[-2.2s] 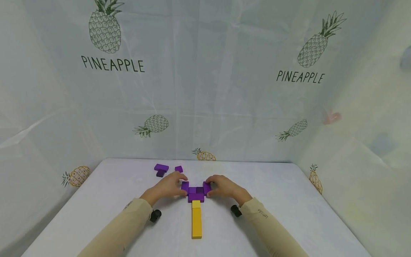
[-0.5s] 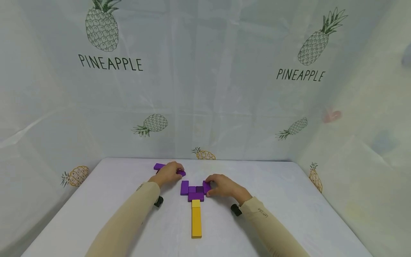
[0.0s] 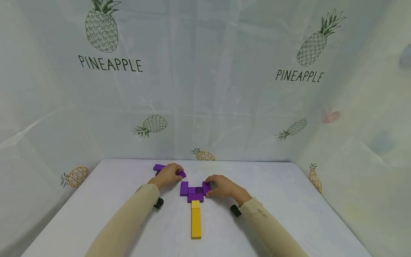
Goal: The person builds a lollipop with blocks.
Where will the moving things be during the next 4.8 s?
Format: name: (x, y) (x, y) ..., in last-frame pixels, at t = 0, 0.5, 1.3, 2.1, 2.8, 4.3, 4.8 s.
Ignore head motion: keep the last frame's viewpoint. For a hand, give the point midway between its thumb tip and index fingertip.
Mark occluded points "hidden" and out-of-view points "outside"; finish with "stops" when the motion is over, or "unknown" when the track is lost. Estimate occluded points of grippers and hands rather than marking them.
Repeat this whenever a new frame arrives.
small purple cube block: (182, 174) (188, 173) (197, 182) stops
left hand: (182, 177) (188, 176) (198, 185) (200, 186) (200, 186) (158, 180) (159, 181)

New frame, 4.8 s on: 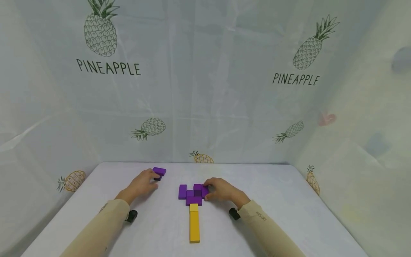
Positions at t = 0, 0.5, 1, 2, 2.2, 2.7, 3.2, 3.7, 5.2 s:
dark purple cube block: (158, 178) (159, 181) (161, 183) (169, 185) (174, 182) (186, 183) (190, 184) stops
left hand: (157, 184) (158, 187) (161, 187) (169, 188) (173, 185) (187, 186) (191, 187) (191, 190) (164, 180)

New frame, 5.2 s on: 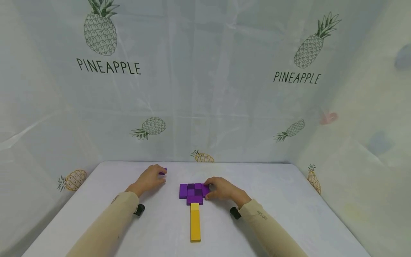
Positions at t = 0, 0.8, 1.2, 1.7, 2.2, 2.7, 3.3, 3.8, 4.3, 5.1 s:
purple rectangular block: (161, 171) (161, 172) (165, 175) (167, 177) (172, 179) (180, 176) (189, 177) (192, 180) stops
left hand: (164, 179) (161, 179) (164, 182) (166, 181) (170, 182) (178, 180) (188, 180) (192, 182) (194, 182) unknown

